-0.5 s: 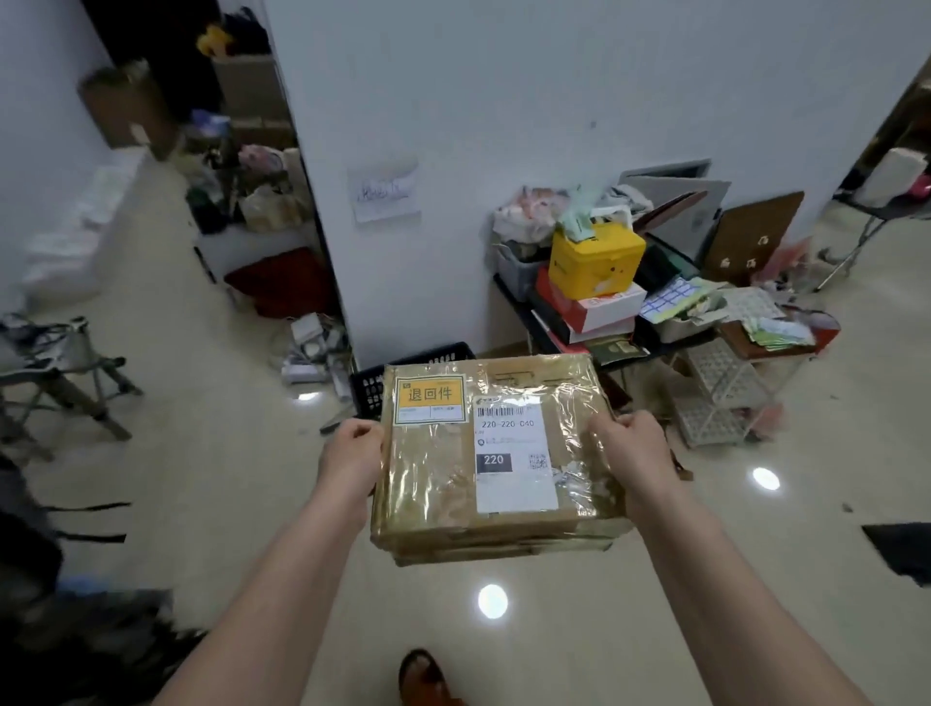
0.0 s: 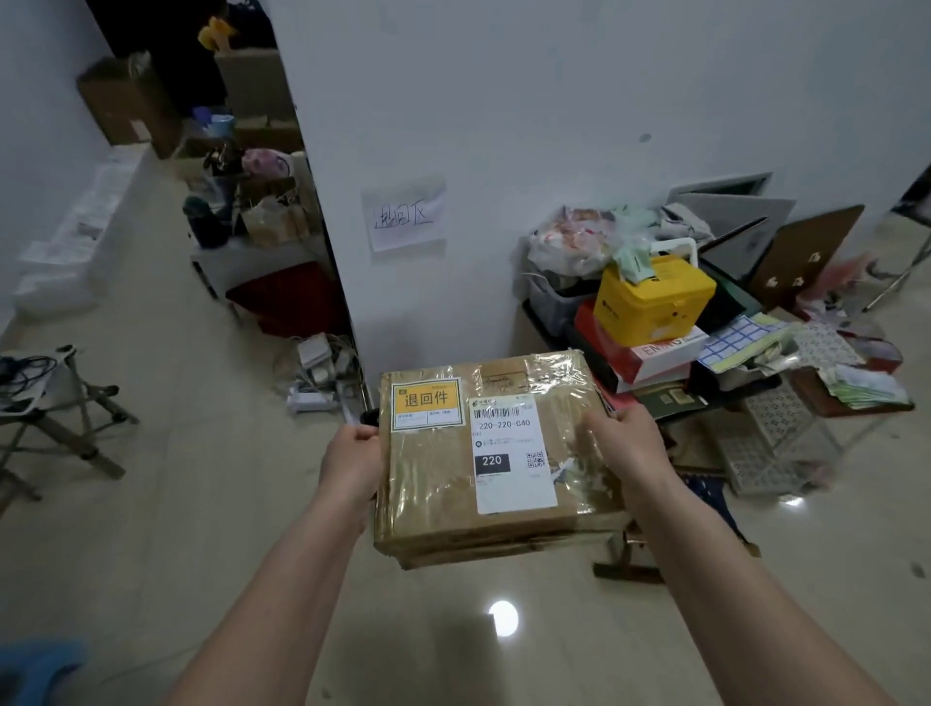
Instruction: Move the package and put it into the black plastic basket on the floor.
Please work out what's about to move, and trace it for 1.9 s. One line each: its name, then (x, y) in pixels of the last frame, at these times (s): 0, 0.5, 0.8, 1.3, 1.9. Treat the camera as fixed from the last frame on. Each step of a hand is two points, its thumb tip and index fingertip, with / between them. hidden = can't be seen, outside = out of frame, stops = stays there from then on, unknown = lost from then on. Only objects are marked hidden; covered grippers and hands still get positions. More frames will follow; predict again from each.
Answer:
taped cardboard package with labels: (495, 454) (473, 347) (464, 303) (449, 316) (448, 420)
left hand: (382, 438)/(390, 433) (387, 345)/(393, 345) (393, 313)/(397, 310) (400, 323)/(403, 323) (413, 429)/(412, 428)
right hand: (586, 426)/(585, 431) (534, 315)/(542, 320) (517, 277)/(521, 286) (495, 301)/(492, 302) (480, 411)/(476, 409)

